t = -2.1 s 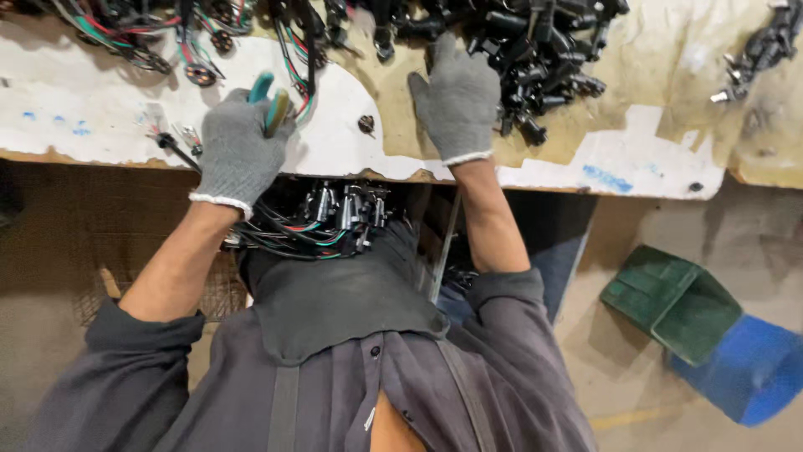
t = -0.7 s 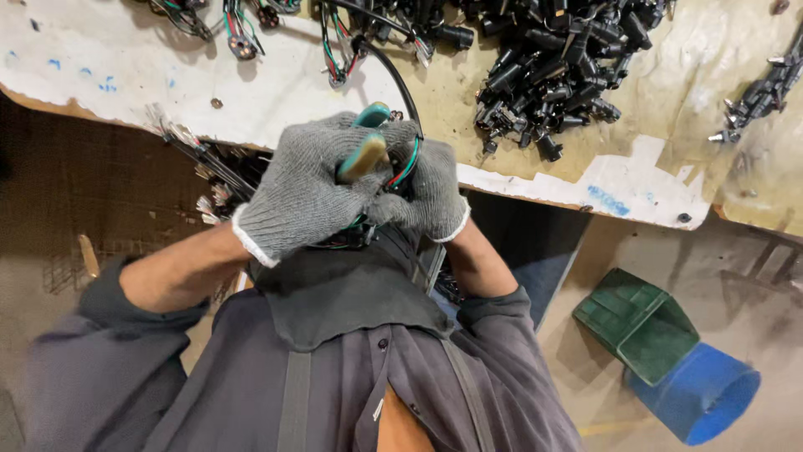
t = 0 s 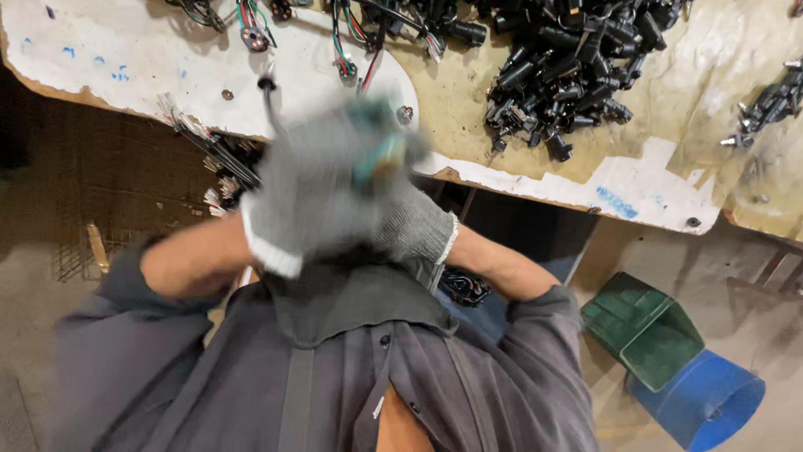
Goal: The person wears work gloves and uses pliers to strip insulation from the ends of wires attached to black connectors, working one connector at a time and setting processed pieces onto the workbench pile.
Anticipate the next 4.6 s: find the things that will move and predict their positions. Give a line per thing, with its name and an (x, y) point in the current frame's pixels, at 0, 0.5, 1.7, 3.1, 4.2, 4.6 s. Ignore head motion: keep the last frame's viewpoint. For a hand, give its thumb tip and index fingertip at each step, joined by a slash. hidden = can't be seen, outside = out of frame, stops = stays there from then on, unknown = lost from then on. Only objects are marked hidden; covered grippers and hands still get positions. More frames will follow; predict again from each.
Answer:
teal-handled pliers: (374, 141) (348, 87) (184, 141) (325, 69) (353, 68) (319, 72)
black cylindrical connector: hidden (444, 34) (379, 188) hidden hidden hidden
black cable with colored wires: hidden outside (392, 99) (310, 226) hidden hidden
left hand: (397, 170)/(406, 144) (357, 116)/(341, 93) (353, 250)/(354, 207) (326, 95)/(329, 83) (365, 88)/(344, 77) (329, 97)/(313, 60)
right hand: (349, 247)/(358, 223) (455, 53)/(465, 18) (365, 214)/(379, 191) (377, 266)/(363, 230) outside (465, 33)/outside

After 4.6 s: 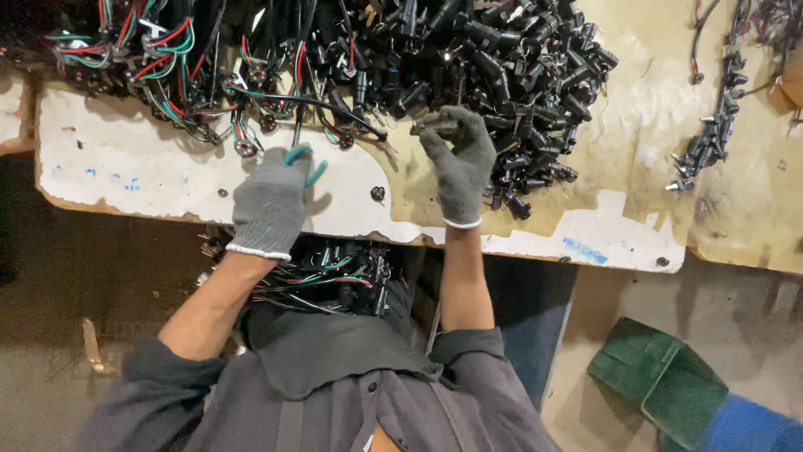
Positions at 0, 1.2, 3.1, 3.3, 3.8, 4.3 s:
teal-handled pliers: (302, 166) (323, 146) (226, 135) (249, 148) (288, 170) (316, 183)
black cylindrical connector: (439, 128) (387, 234) hidden hidden hidden hidden
black cable with colored wires: (300, 107) (306, 90) (309, 226) (270, 292) hidden hidden
black cable with colored wires: hidden hidden hidden hidden (307, 138) (367, 145)
left hand: (312, 185)/(297, 157) (337, 177)/(316, 166) (257, 145)/(248, 140) unknown
right hand: (418, 128)/(441, 101) (362, 234)/(374, 221) (353, 294)/(342, 279) (351, 330)/(332, 318) (321, 123)/(339, 113) (440, 162)/(440, 138)

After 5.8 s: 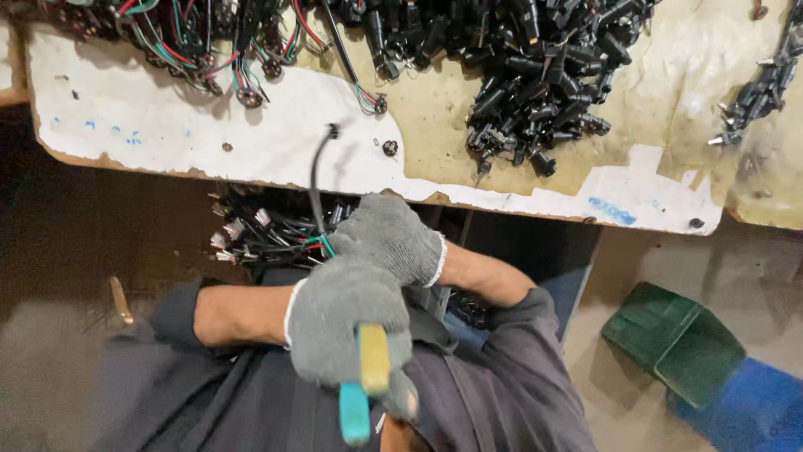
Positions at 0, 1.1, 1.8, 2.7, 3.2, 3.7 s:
teal-handled pliers: (364, 377) (303, 94) (296, 82) (336, 163) (358, 150) (237, 160)
black cylindrical connector: hidden (482, 71) (416, 159) (389, 193) (396, 192) (380, 212)
black cable with colored wires: hidden (307, 7) outside (402, 115) (410, 124) (400, 134)
left hand: (403, 342)/(408, 321) (330, 123)/(314, 104) (303, 97)/(301, 87) (367, 193)/(378, 170) (384, 185)/(391, 161) (290, 164)/(322, 187)
right hand: (344, 264)/(343, 248) (452, 63)/(468, 54) (385, 176)/(407, 156) (353, 223)/(349, 163) (364, 216)/(366, 153) (356, 221)/(386, 209)

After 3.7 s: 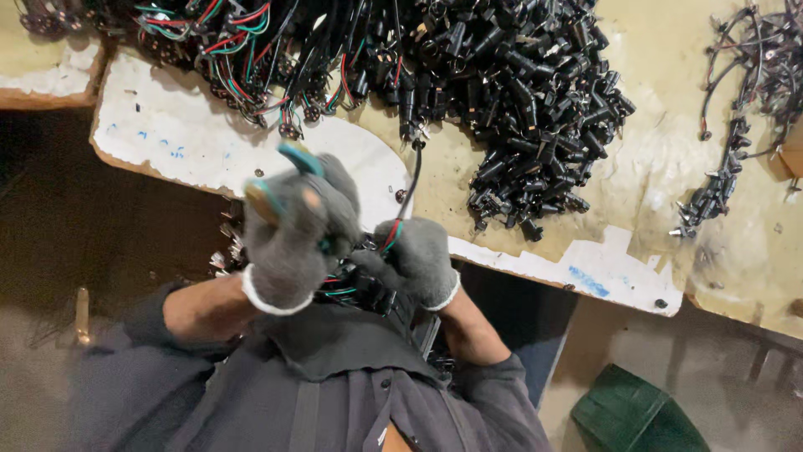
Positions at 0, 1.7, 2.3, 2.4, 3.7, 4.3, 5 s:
teal-handled pliers: (286, 186) hidden (296, 171) (296, 170) (358, 212) (265, 192) (333, 194)
black cylindrical connector: hidden (505, 248) (446, 161) (448, 161) (399, 256) (387, 270) hidden
black cable with colored wires: hidden hidden (349, 145) (348, 142) (374, 191) (374, 190) hidden
right hand: (359, 260)/(388, 253) (515, 243)/(495, 236) (425, 152)/(440, 144) (427, 154)/(443, 144) (362, 286)/(378, 224) (353, 289)/(364, 257) (430, 198)/(441, 181)

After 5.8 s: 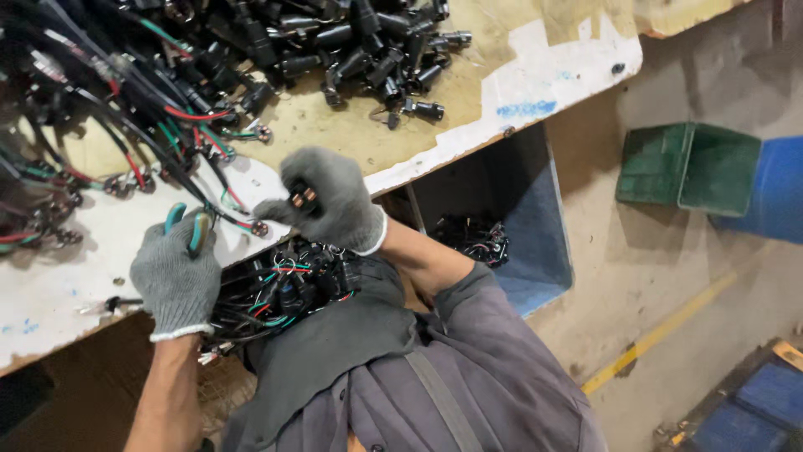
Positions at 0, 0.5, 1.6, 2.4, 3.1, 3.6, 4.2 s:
teal-handled pliers: (187, 230) (182, 274) (281, 216) (210, 229) (211, 234) (195, 301) (203, 229)
black cylindrical connector: (304, 198) (263, 268) hidden hidden hidden hidden hidden
black cable with colored wires: (169, 163) (211, 202) hidden hidden hidden hidden hidden
black cylindrical connector: hidden hidden hidden (314, 179) (288, 240) hidden hidden
black cable with colored wires: hidden hidden (207, 191) (197, 170) (215, 178) (219, 190) hidden
left hand: (207, 227)/(196, 216) (237, 263)/(226, 235) (291, 226)/(279, 224) (214, 246)/(216, 223) (254, 246)/(241, 207) (248, 329)/(255, 302) (226, 213)/(218, 210)
right hand: (261, 214)/(286, 175) (263, 316)/(235, 250) (287, 130)/(264, 104) (301, 172)/(294, 175) (275, 282)/(259, 229) (297, 277)/(264, 268) (296, 152)/(284, 131)

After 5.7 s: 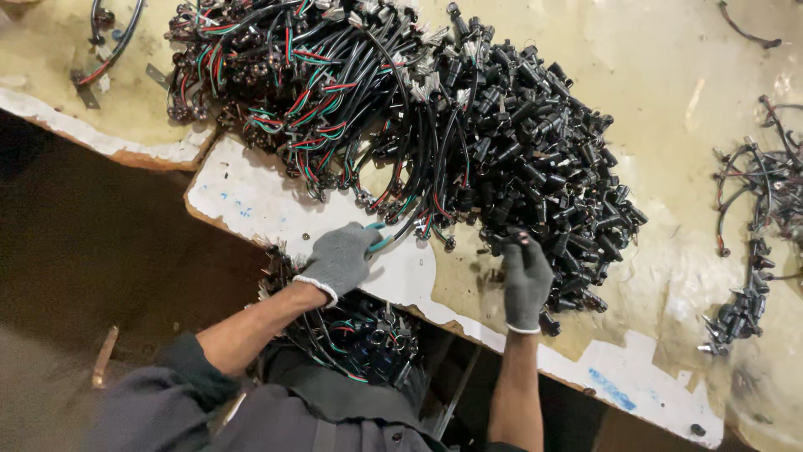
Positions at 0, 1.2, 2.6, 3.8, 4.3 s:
teal-handled pliers: (375, 237) (414, 273) (417, 347) (394, 247) (389, 229)
black cylindrical connector: (517, 241) (436, 305) hidden hidden hidden
black cable with colored wires: (420, 201) (441, 238) (369, 250) hidden hidden
black cylindrical connector: hidden hidden hidden (475, 247) (457, 290)
black cable with colored wires: hidden hidden hidden (414, 192) (423, 177)
left hand: (383, 262)/(378, 242) (430, 287)/(442, 270) (438, 358)/(436, 341) (396, 261)/(382, 251) (399, 255)/(389, 248)
right hand: (511, 244)/(512, 232) (410, 308)/(419, 274) (391, 328)/(397, 312) (469, 255)/(486, 246) (443, 279)/(452, 274)

